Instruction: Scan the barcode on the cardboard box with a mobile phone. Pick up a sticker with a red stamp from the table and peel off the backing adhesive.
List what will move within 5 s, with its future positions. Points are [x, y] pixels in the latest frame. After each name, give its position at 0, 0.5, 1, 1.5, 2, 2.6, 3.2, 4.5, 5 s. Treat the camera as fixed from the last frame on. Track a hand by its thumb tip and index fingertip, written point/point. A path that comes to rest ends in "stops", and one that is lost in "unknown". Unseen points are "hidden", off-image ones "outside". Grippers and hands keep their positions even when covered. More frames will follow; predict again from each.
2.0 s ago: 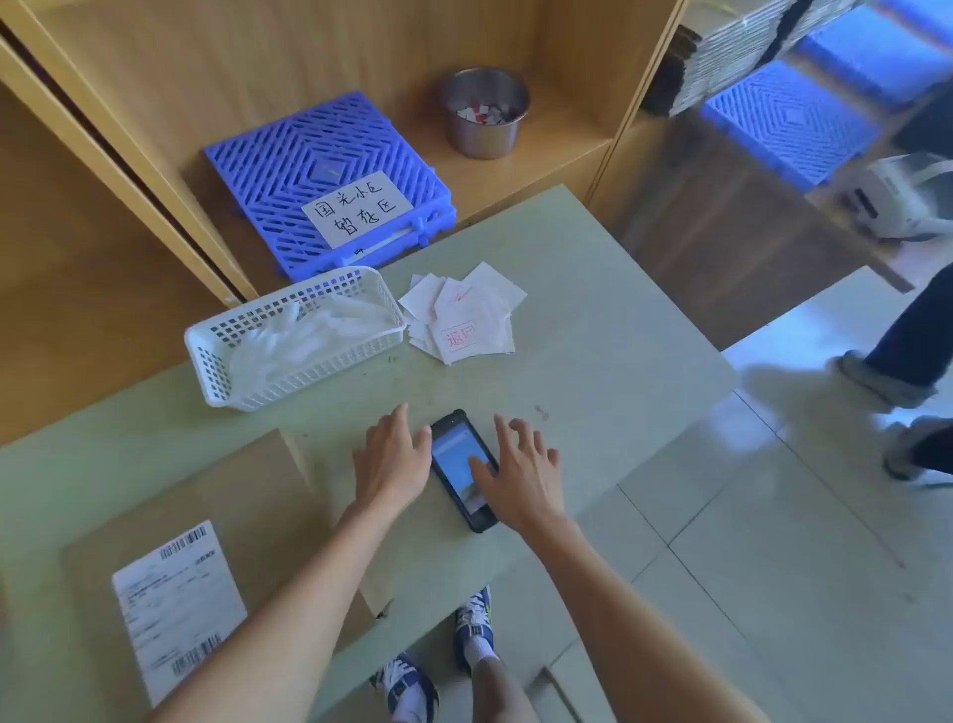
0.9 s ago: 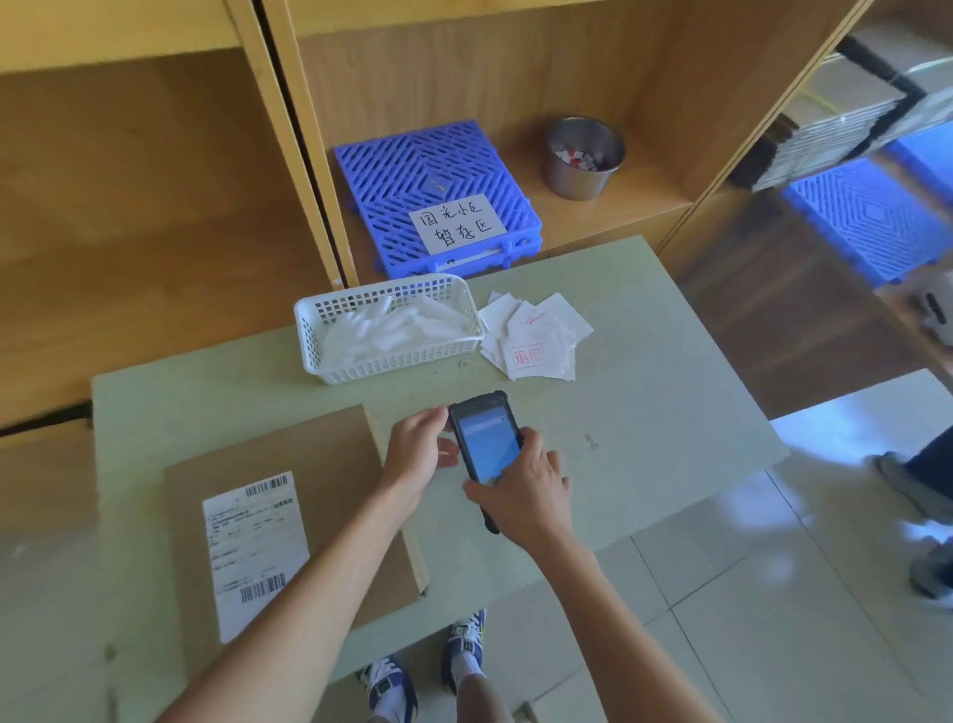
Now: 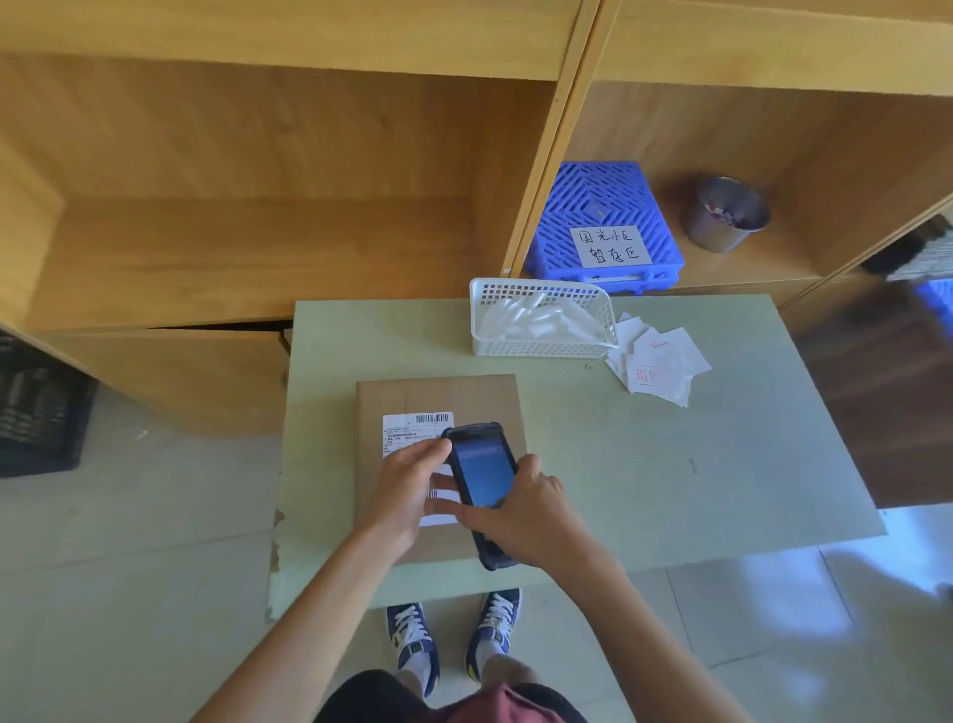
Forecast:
black mobile phone: [487, 489] [472, 499] [473, 502] [496, 482] [601, 431] [602, 463] [601, 473] stops
white sticker with red stamp: [654, 376] [654, 376] [654, 376] [654, 376] [654, 376] [654, 376] [654, 376] [664, 360] [656, 312]
left hand: [447, 446]/[467, 451] [434, 460]/[445, 465] [433, 467]/[443, 473] [454, 450]/[466, 453] [574, 426]/[580, 393] [579, 451]/[597, 437] [592, 413]/[591, 398] [644, 369]/[645, 345] [628, 313]/[628, 330]
right hand: [444, 502]/[508, 484] [439, 505]/[497, 476] [441, 512]/[495, 487] [472, 501]/[516, 469] [573, 456]/[622, 426] [579, 477]/[617, 457] [650, 437]/[650, 437] [685, 377]/[696, 377] [685, 328]/[699, 331]

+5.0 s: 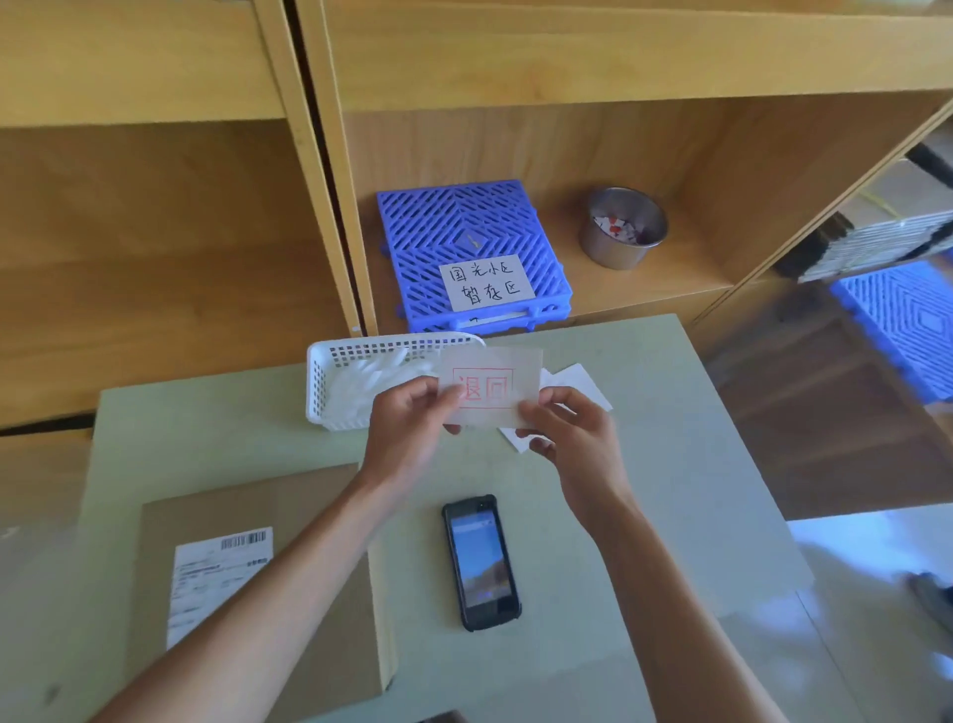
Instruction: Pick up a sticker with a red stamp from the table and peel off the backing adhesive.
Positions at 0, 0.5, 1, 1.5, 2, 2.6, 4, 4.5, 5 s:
white sticker with red stamp: [490, 386] [211, 377] [74, 416] [130, 415] [150, 416] [115, 367] [169, 444] [180, 441] [160, 474]
white sticker backing paper: hidden hidden hidden hidden hidden [225, 363] [367, 380] hidden hidden
left hand: [457, 391]/[459, 412] [159, 403]/[181, 402] [48, 440]/[66, 434] outside [106, 405]/[118, 425] [23, 375]/[31, 380] [134, 452]/[143, 454] [144, 470]/[155, 476] [167, 513]/[178, 502]
right hand: [523, 405]/[538, 409] [283, 422]/[268, 437] [151, 446]/[134, 465] [153, 400]/[152, 432] [167, 405]/[162, 438] [293, 375]/[284, 399] [383, 371]/[390, 380] [234, 416]/[249, 450] [214, 450]/[209, 475]

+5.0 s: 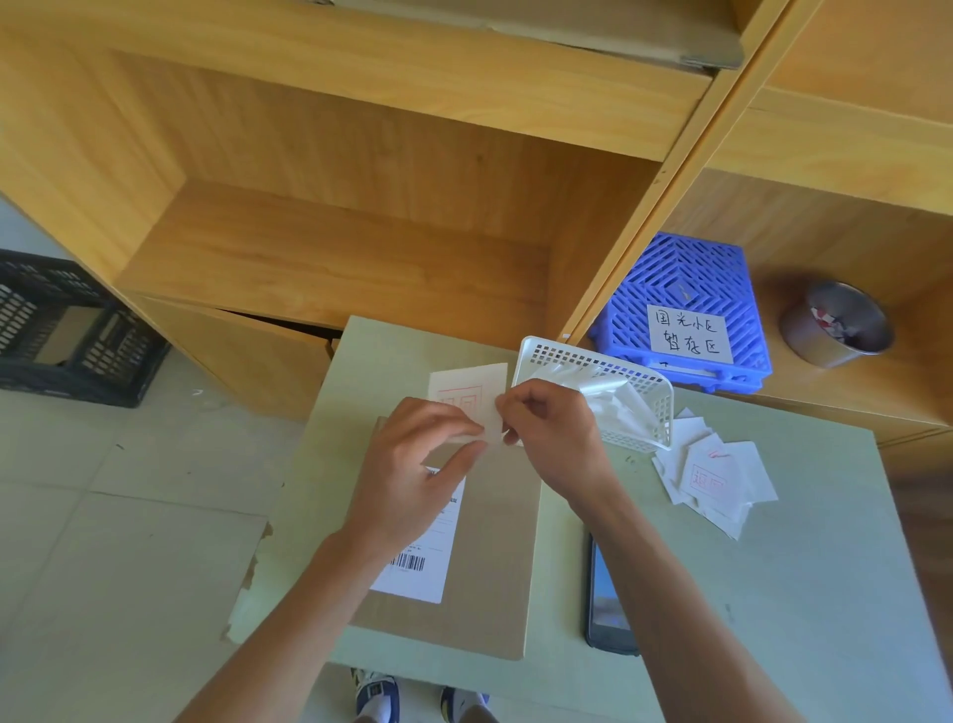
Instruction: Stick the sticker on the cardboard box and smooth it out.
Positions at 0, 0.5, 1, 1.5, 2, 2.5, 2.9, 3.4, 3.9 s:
white sticker with red stamp: [468, 402] [484, 393] [508, 433] [510, 470] stops
left hand: [475, 435]/[474, 429] [432, 391]/[439, 393] [462, 423]/[468, 429] [470, 462]/[467, 474] [472, 463]/[475, 475] [467, 461]/[470, 472] stops
right hand: [507, 401]/[498, 418] [534, 389]/[526, 406] [552, 440]/[551, 457] [548, 474]/[548, 488] [546, 477]/[545, 490] stops

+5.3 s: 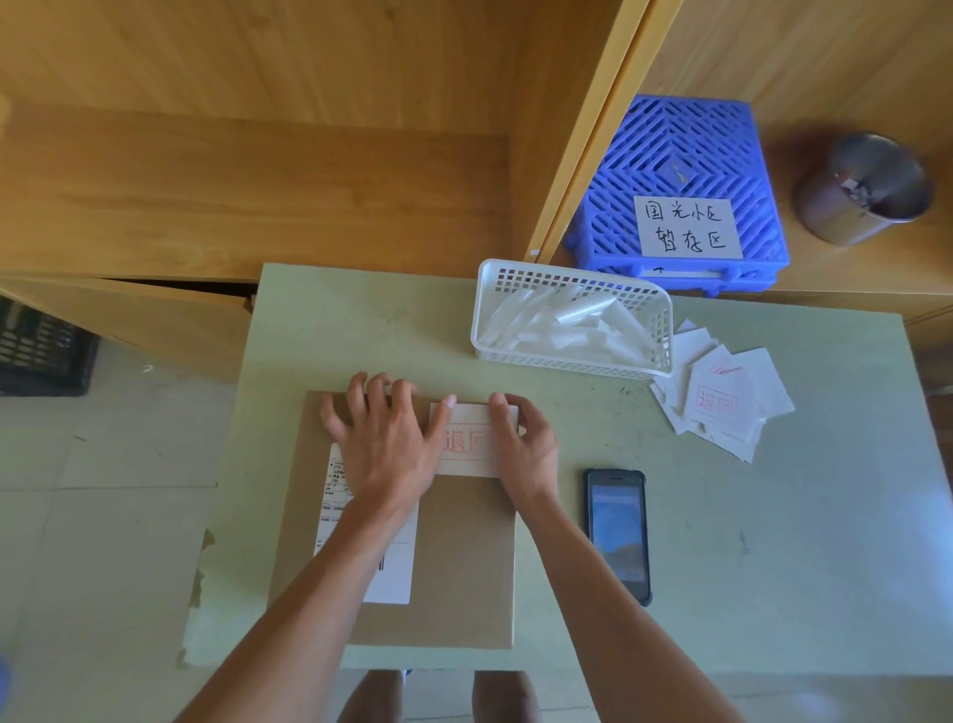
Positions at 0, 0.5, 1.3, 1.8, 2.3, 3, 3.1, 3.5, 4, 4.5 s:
left hand: [445, 398]/[407, 407] [414, 398]/[406, 401] [430, 456]/[401, 386] [444, 463]/[399, 387] [426, 462]/[401, 392] [454, 449]/[403, 390] [446, 443]/[402, 390] [431, 429]/[403, 387] [422, 427]/[410, 394] [450, 417]/[410, 432]
right hand: [498, 394]/[488, 404] [530, 404]/[524, 398] [499, 443]/[512, 418] [464, 463]/[500, 424] [507, 463]/[503, 428] [473, 433]/[505, 398] [489, 427]/[503, 401] [510, 420]/[509, 403] [498, 423]/[500, 407] [468, 413]/[493, 426]

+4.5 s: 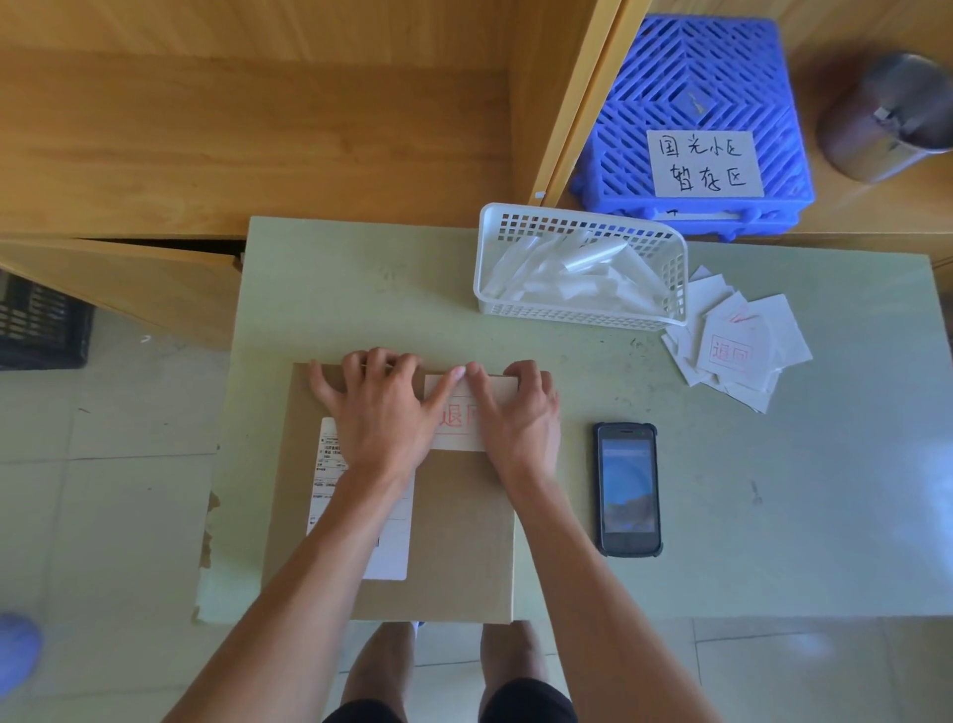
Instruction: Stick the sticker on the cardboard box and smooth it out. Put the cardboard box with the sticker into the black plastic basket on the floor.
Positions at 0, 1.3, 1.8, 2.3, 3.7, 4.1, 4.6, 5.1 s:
flat cardboard box with shipping label: [396, 492] [396, 492] [396, 492] [398, 494] outside outside outside outside
white sticker with red stamp: [468, 413] [468, 413] [468, 413] [462, 423] outside outside outside outside
left hand: [455, 372]/[413, 389] [438, 401]/[406, 351] [375, 432]/[336, 366] [392, 530]/[347, 447] outside outside outside outside
right hand: [473, 367]/[500, 381] [513, 395]/[517, 378] [538, 430]/[556, 403] [410, 539]/[472, 449] outside outside outside outside

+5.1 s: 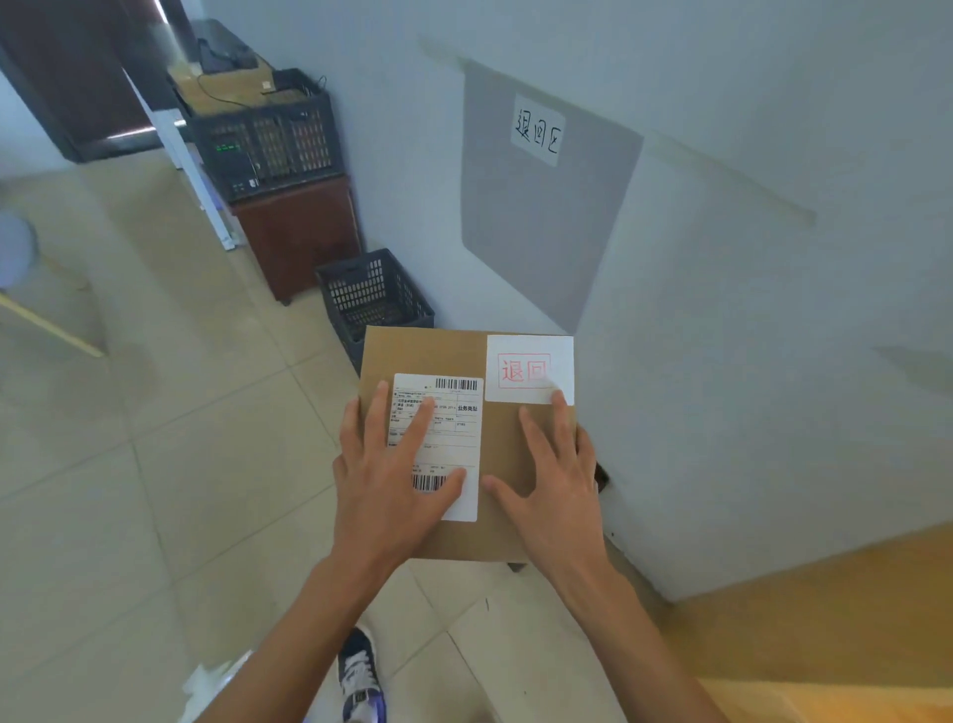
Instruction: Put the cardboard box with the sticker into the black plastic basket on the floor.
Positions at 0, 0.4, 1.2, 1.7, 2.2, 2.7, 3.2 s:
flat cardboard box with shipping label: [468, 443] [429, 326] [557, 328] [562, 381] [539, 447] [529, 478] [526, 483]
white sticker with red stamp: [530, 370] [486, 264] [625, 299] [623, 369] [584, 440] [566, 472] [562, 479]
left hand: [459, 473]/[424, 402] [414, 345]/[397, 285] [545, 328]/[551, 287] [557, 371]/[565, 345] [525, 443]/[542, 409] [515, 472]/[532, 445] [512, 479]/[525, 457]
right hand: [487, 476]/[527, 407] [434, 341]/[478, 295] [557, 331]/[608, 317] [561, 387]/[606, 382] [537, 456]/[571, 452] [527, 483]/[555, 480] [526, 490]/[555, 488]

